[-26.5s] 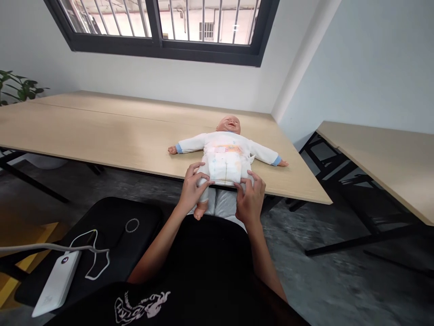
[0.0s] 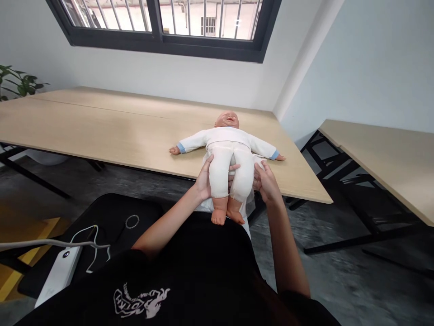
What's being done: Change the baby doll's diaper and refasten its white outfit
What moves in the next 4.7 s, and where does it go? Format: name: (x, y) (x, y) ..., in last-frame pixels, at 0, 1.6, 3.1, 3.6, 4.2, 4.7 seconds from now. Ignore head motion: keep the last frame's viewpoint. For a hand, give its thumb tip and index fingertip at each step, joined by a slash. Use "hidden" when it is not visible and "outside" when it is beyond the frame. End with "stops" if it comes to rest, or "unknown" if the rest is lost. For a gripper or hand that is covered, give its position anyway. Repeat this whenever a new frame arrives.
left hand: (213, 156)/(240, 168) (211, 155)/(209, 151) (220, 169)/(225, 155) (215, 150)/(219, 149) (192, 153)/(196, 150) (200, 156)/(202, 155)
right hand: (253, 164)/(257, 159) (280, 160)/(285, 156) (248, 168)/(247, 156) stops

